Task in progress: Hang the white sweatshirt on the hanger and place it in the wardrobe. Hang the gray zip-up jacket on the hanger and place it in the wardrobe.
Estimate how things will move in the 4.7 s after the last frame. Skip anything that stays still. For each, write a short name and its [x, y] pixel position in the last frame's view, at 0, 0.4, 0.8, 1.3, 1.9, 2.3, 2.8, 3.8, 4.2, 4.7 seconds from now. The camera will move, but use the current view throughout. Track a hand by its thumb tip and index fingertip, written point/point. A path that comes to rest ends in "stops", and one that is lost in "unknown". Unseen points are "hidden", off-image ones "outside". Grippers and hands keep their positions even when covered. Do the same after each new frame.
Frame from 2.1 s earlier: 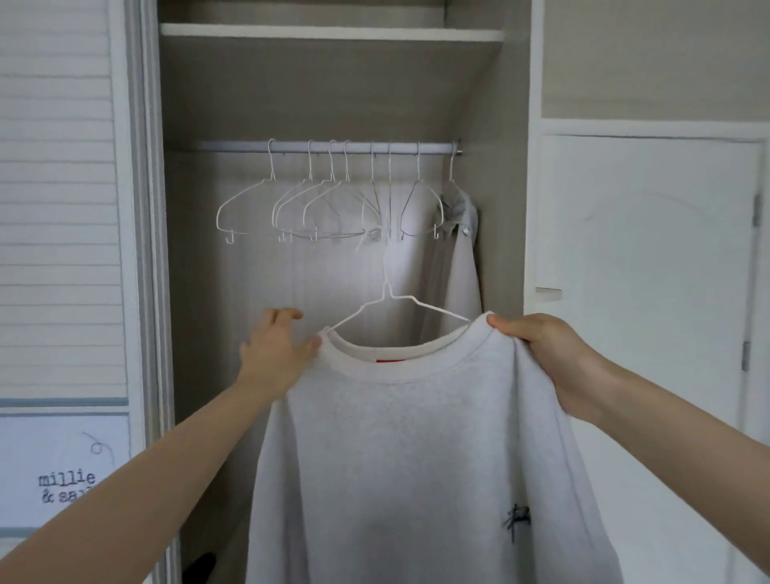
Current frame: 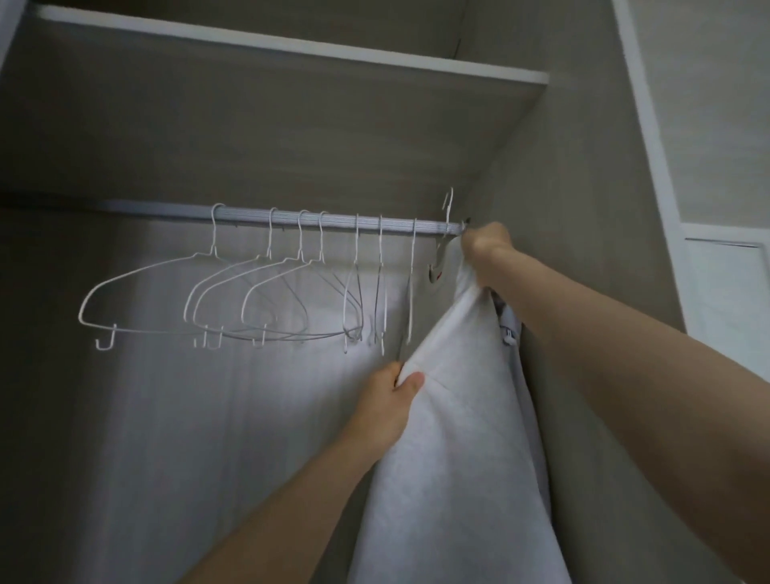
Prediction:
white sweatshirt: [457, 446] [473, 463] [502, 523] outside outside outside hidden hidden hidden hidden
white wire hanger: [445, 253] [450, 279] [456, 281] [461, 285] hidden hidden hidden hidden hidden hidden
left hand: [418, 373]/[416, 389] [435, 410]/[438, 416] [469, 498]/[462, 447] outside unknown

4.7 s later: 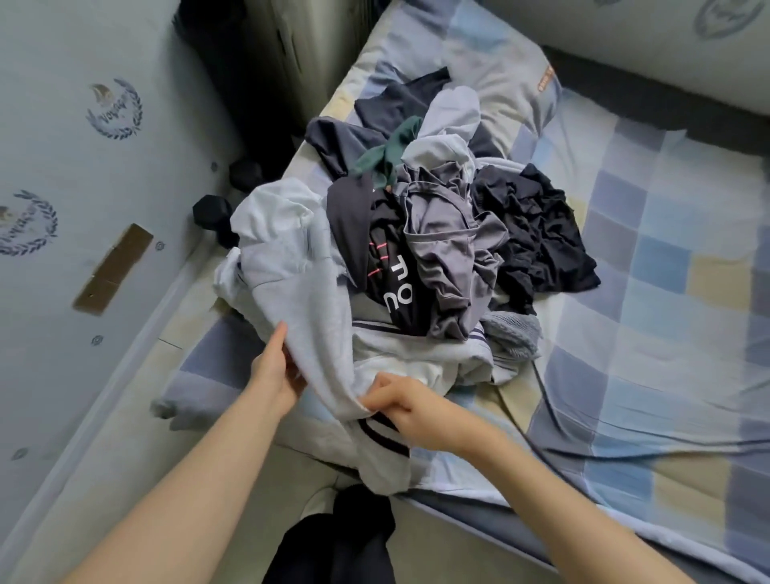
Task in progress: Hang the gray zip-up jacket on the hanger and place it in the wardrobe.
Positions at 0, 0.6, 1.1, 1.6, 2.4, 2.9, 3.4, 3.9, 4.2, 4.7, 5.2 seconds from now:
gray zip-up jacket with dark stripes: [322, 337] [357, 406] [334, 580] hidden hidden hidden hidden hidden hidden hidden hidden
left hand: [288, 321]/[305, 332] [362, 357]/[369, 287] unknown
right hand: [391, 409]/[386, 426] [421, 467]/[446, 365] unknown

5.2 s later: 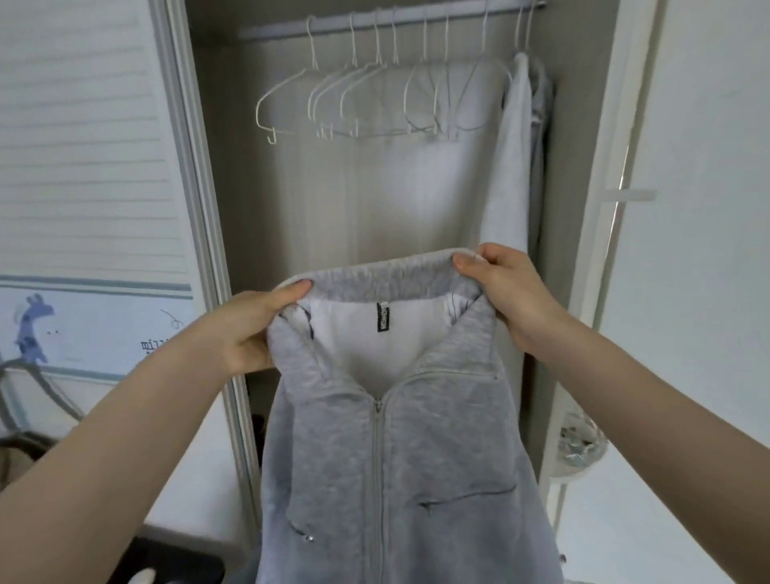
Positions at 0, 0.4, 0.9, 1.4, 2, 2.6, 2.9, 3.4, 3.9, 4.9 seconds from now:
gray zip-up jacket with dark stripes: [391, 464] [354, 379] [338, 292] [321, 277] [324, 300] [305, 417] [292, 447] [292, 452] [283, 468] [371, 423]
white wire hanger: [482, 92] [482, 92] [482, 92] [464, 92] [453, 96] [437, 242] [397, 277] [372, 300] [370, 321] [406, 301]
left hand: [317, 289]/[324, 305] [295, 203]/[302, 219] [310, 152]/[314, 163] [298, 178]/[303, 190] [297, 194]/[301, 210] [285, 264]/[284, 285] [276, 285]/[264, 310] [262, 293]/[254, 312] [254, 295]/[242, 330] [384, 230]/[342, 265]
right hand: [452, 256]/[471, 273] [392, 241]/[411, 241] [455, 36]/[452, 22] [483, 71]/[489, 64] [448, 78]/[450, 72] [431, 224]/[425, 227] [431, 248]/[417, 258] [445, 300]/[428, 300] [450, 304]/[430, 318] [484, 313]/[464, 310]

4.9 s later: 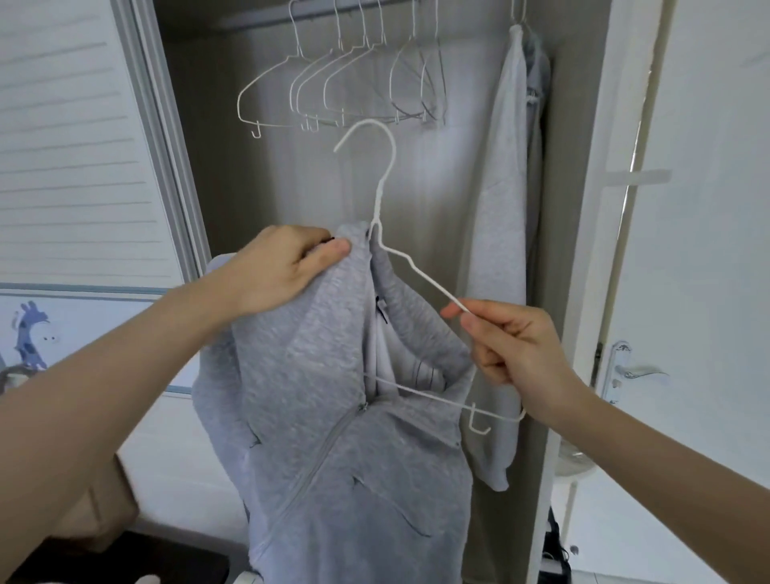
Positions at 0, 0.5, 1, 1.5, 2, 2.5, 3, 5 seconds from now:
gray zip-up jacket with dark stripes: [343, 440] [313, 442] [312, 452] [354, 451] [347, 423] [291, 420] [291, 420] [406, 244]
white wire hanger: [379, 307] [336, 283] [276, 305] [364, 315] [348, 271] [310, 276] [304, 274] [452, 61]
left hand: [350, 231]/[314, 267] [322, 199]/[291, 237] [255, 242]/[246, 279] [348, 265]/[305, 298] [222, 233]/[214, 286] [188, 234]/[184, 265] [178, 238]/[160, 296] [416, 211]/[407, 197]
right hand: [468, 316]/[445, 313] [401, 398]/[382, 386] [452, 390]/[438, 367] [430, 290]/[413, 306] [462, 233]/[454, 187] [440, 295]/[405, 323] [421, 301]/[433, 300] [446, 51]/[451, 57]

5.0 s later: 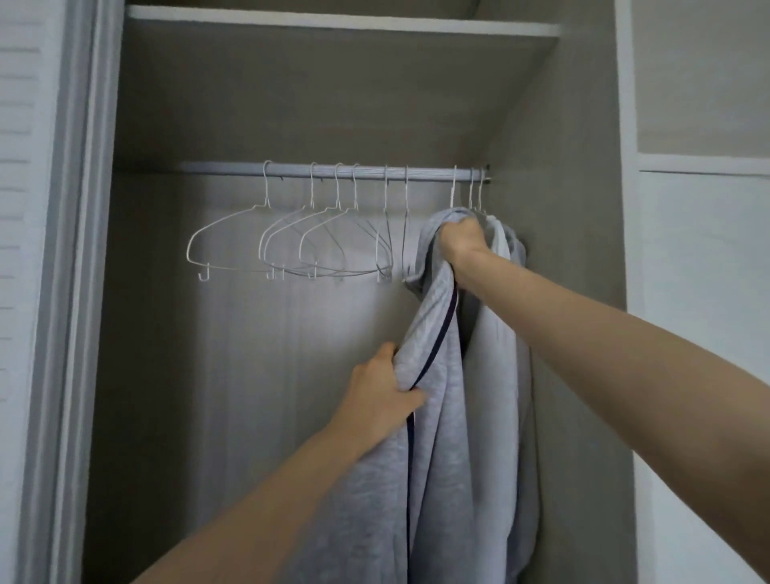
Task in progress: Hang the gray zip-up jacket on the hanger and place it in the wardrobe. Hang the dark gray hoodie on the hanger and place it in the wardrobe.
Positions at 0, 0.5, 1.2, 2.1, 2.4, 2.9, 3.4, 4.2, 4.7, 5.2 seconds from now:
gray zip-up jacket with dark stripes: [415, 440] [415, 375] [376, 398] [400, 494] [411, 468] stops
white wire hanger: [450, 238] [440, 214] [426, 244] hidden hidden hidden hidden hidden hidden hidden
left hand: [420, 391]/[407, 371] [428, 322]/[422, 305] [326, 362]/[334, 312] outside outside unknown
right hand: [448, 230]/[445, 234] [445, 201]/[445, 200] [393, 265]/[404, 270] [382, 433]/[403, 377] outside/[334, 569] unknown

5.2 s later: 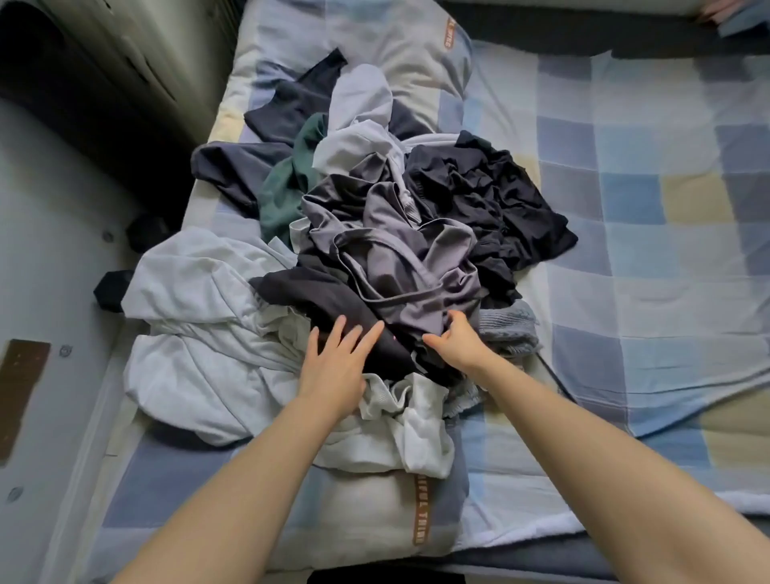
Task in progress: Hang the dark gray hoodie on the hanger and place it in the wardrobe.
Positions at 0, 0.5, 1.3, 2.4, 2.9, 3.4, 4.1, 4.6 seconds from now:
dark gray hoodie: [397, 265] [375, 305] [399, 491] hidden hidden hidden hidden hidden
left hand: [358, 372]/[375, 316] [324, 296]/[354, 310] unknown
right hand: [424, 336]/[447, 315] [411, 424]/[350, 417] unknown

